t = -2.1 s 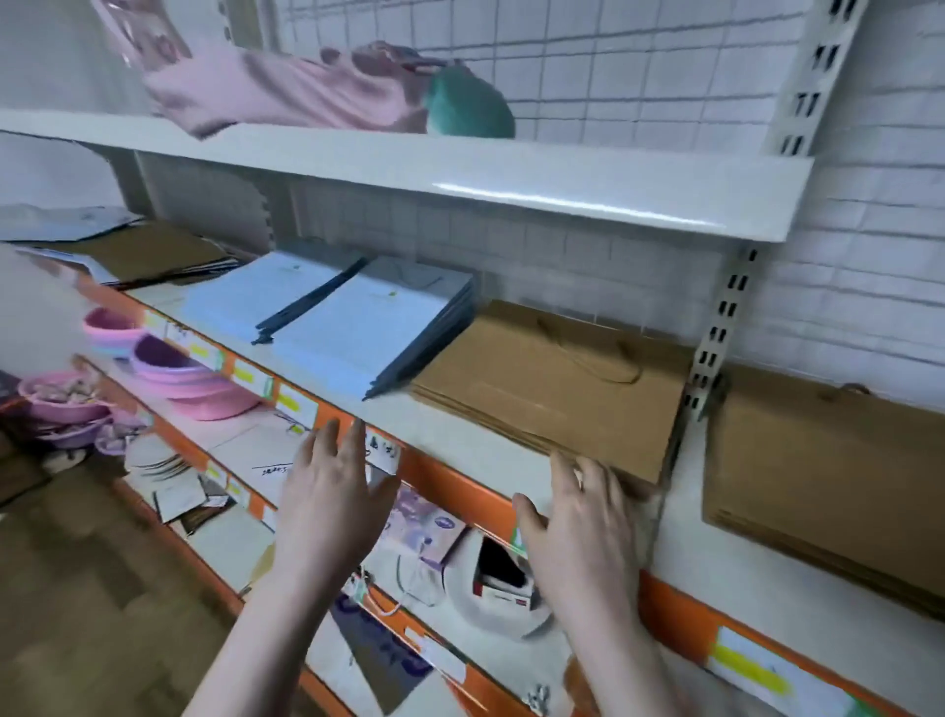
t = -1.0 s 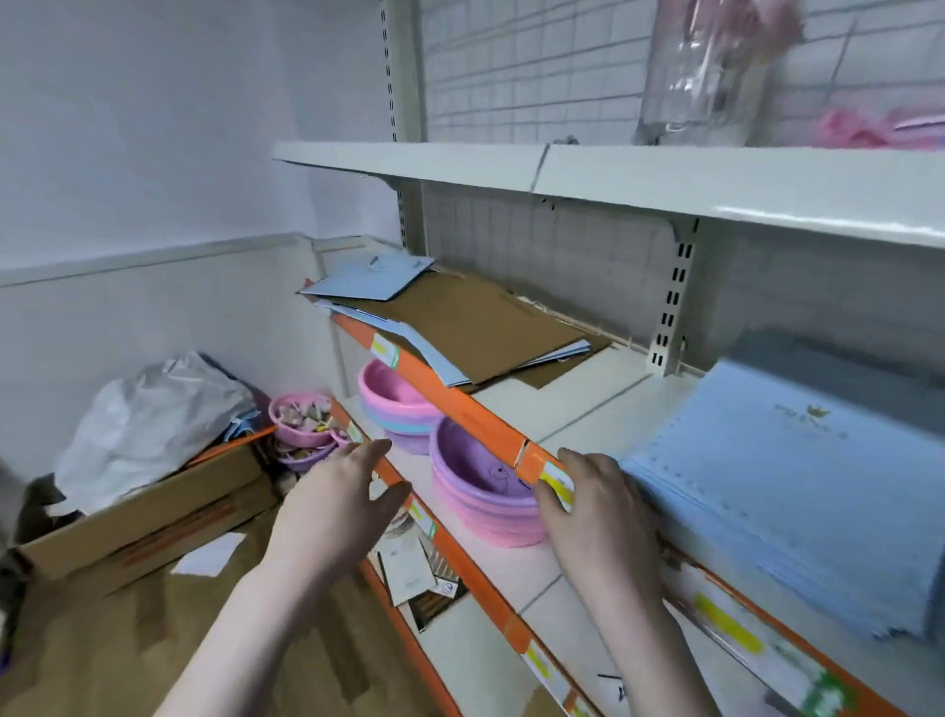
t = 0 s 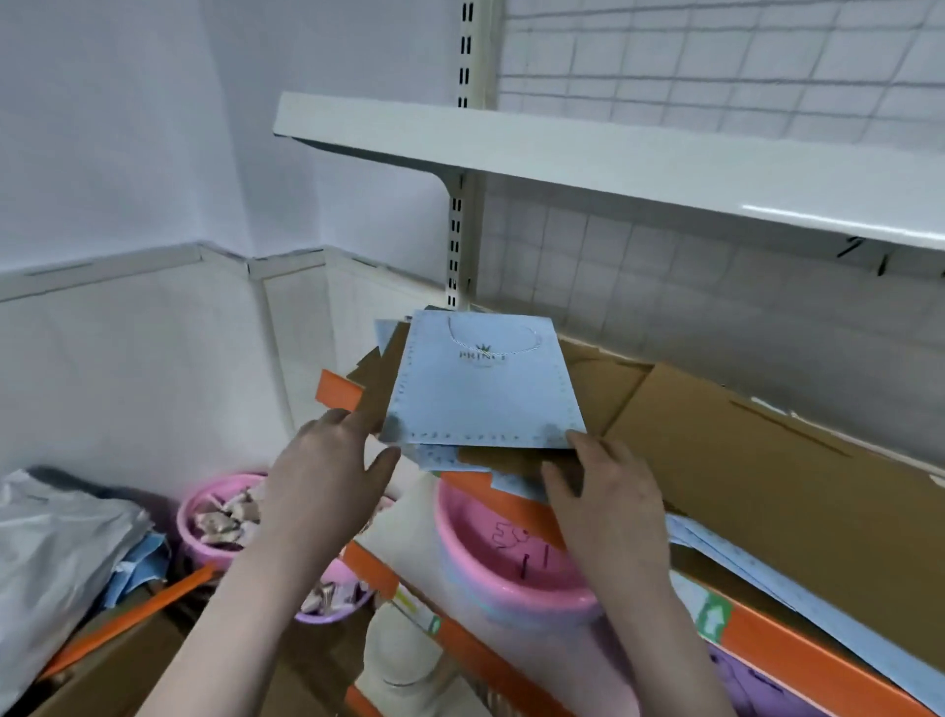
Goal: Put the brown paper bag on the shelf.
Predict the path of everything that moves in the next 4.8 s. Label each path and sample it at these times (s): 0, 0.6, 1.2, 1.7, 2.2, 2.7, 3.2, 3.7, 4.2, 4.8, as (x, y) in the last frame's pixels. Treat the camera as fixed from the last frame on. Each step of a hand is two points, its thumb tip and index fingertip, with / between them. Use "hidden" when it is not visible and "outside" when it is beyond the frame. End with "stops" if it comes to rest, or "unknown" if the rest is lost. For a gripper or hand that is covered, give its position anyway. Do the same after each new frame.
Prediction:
light blue Prince paper bag: (483, 378) (479, 385) (454, 388) (503, 539) outside outside outside outside outside outside
left hand: (396, 436)/(386, 414) (466, 365)/(427, 351) (431, 354)/(393, 311) (477, 483)/(446, 399) outside/(795, 586) outside outside outside outside outside
right hand: (550, 457)/(566, 424) (511, 409)/(556, 405) (499, 390)/(560, 366) (558, 568)/(656, 557) outside unknown

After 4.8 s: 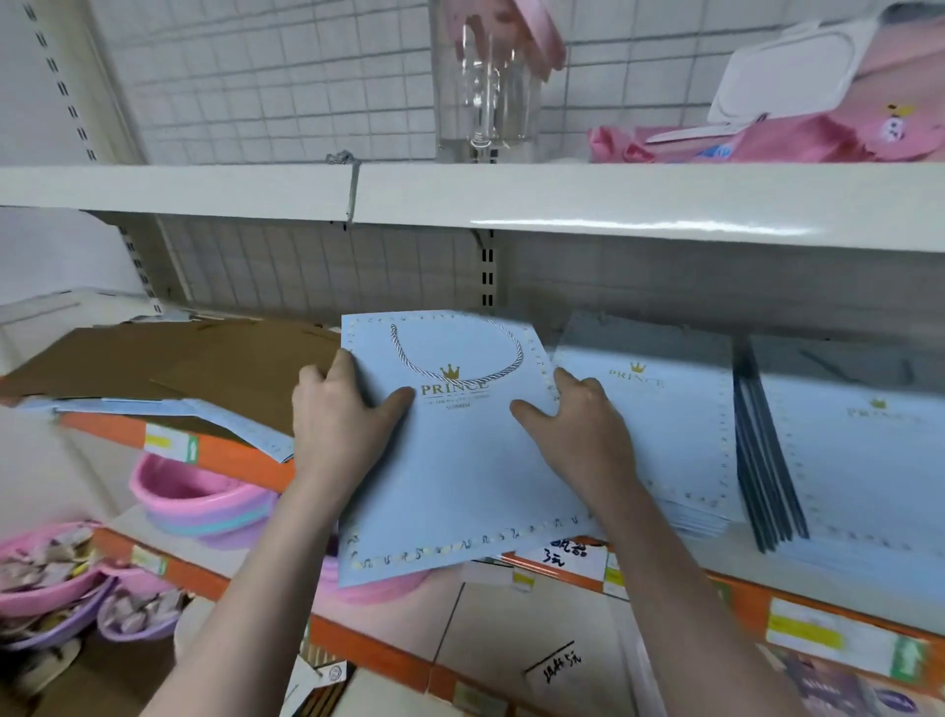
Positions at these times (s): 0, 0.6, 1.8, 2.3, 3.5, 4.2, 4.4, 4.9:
light blue Prince paper bag: (458, 441) (617, 402) (598, 404) (602, 388) stops
brown paper bag: (244, 370) (244, 370) (244, 370) (244, 370) (215, 355) (197, 337) (169, 348) (145, 423)
left hand: (405, 389)/(354, 377) (592, 357)/(558, 348) (546, 375)/(525, 365) (407, 418)/(374, 377) (241, 362)/(219, 346) (204, 332)/(187, 310) (187, 346)/(171, 323) (195, 414)/(171, 371)
right hand: (520, 394)/(545, 390) (695, 395)/(732, 391) (656, 397)/(701, 385) (518, 427)/(549, 410) (290, 380)/(333, 376) (329, 370)/(377, 364) (310, 368)/(359, 357) (306, 434)/(360, 440)

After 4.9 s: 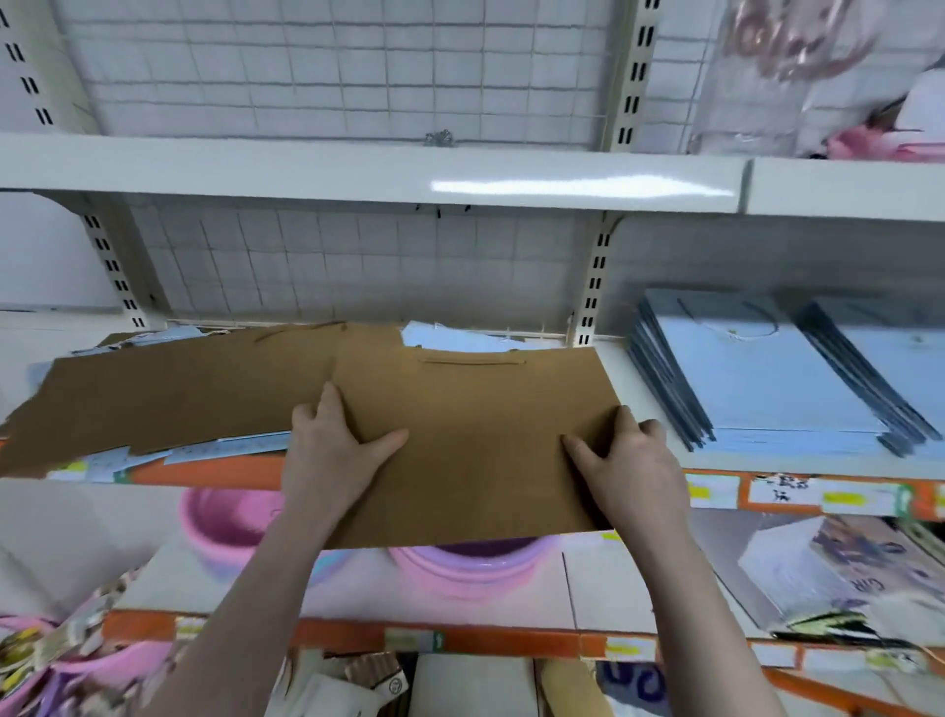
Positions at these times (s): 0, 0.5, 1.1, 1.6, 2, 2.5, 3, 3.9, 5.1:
brown paper bag: (475, 444) outside outside outside outside outside outside outside outside
left hand: (405, 433)/(336, 390) (861, 535)/(734, 460) outside outside outside outside outside outside (454, 558)/(375, 532)
right hand: (567, 430)/(612, 426) outside outside outside outside outside outside outside (564, 476)/(564, 431)

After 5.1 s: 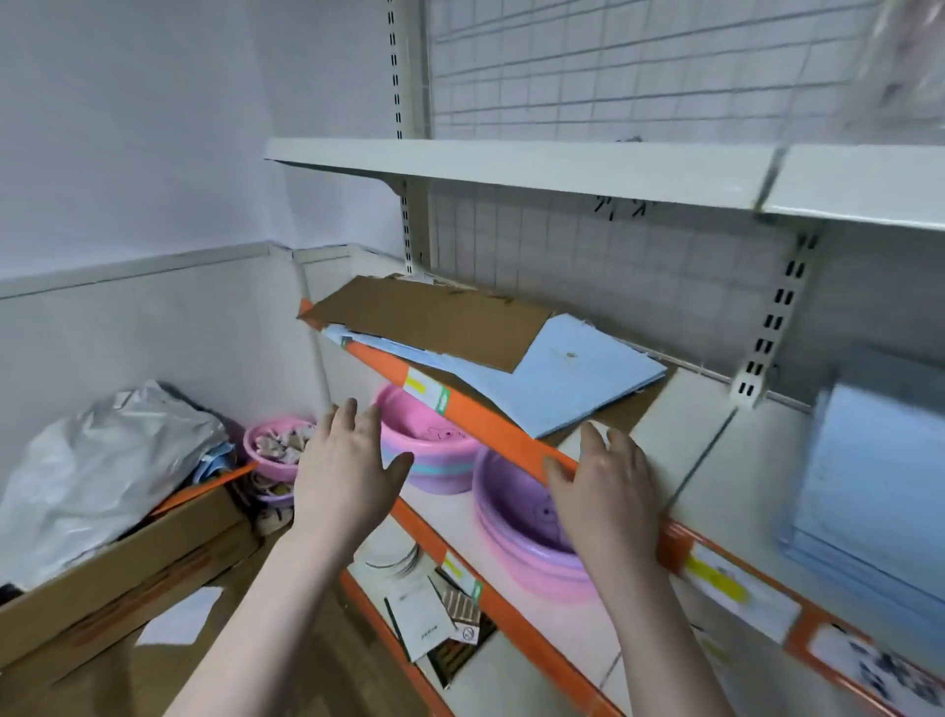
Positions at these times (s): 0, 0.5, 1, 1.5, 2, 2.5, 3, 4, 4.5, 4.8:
brown paper bag with short handles: (458, 322) (458, 322) (445, 329) (449, 329) (441, 341) (583, 523) outside hidden hidden hidden
left hand: (408, 445)/(375, 400) (391, 319)/(371, 300) (417, 303)/(402, 299) (419, 294)/(405, 263) (408, 294)/(401, 264) (513, 430)/(498, 353) outside unknown
right hand: (549, 460)/(588, 431) (480, 341)/(514, 331) (469, 328)/(506, 332) (483, 327)/(530, 340) (505, 323)/(550, 312) (772, 536)/(880, 540) unknown

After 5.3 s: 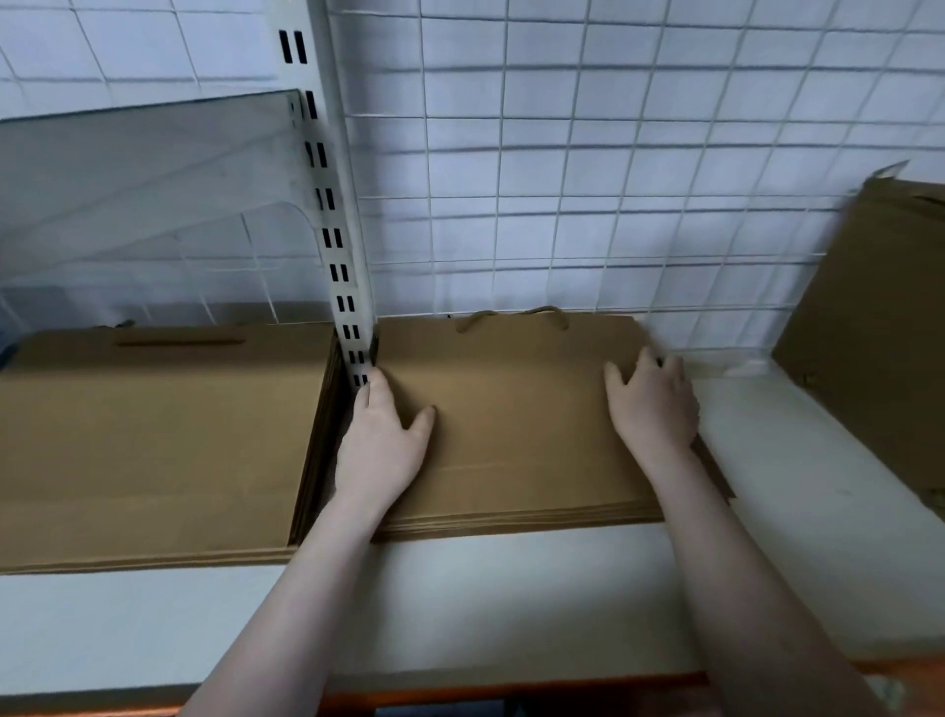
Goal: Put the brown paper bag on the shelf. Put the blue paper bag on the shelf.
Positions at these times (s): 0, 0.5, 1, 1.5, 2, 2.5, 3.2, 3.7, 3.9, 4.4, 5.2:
brown paper bag with short handles: (520, 418) (529, 420) (537, 406) stops
left hand: (428, 403)/(370, 356) (443, 398)/(379, 361) (419, 436)/(377, 386) outside unknown
right hand: (614, 360)/(642, 357) (622, 360)/(655, 354) (584, 375)/(601, 352) (222, 594)/(257, 526) outside outside outside outside outside outside outside

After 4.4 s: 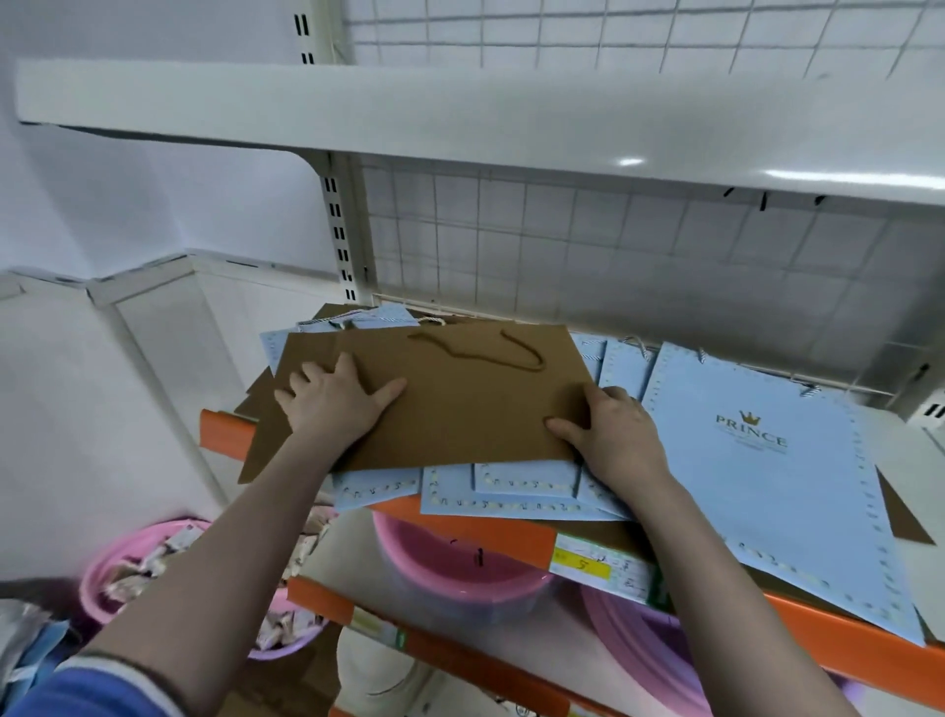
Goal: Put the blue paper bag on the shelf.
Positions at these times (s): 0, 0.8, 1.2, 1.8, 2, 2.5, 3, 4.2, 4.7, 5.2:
brown paper bag with long cord: (450, 396) (416, 389) (561, 543) outside hidden hidden outside outside outside outside
left hand: (405, 378)/(346, 364) (299, 355)/(248, 318) (439, 486)/(359, 423) outside unknown
right hand: (547, 414)/(582, 394) (549, 387)/(581, 385) (751, 568)/(808, 554) unknown

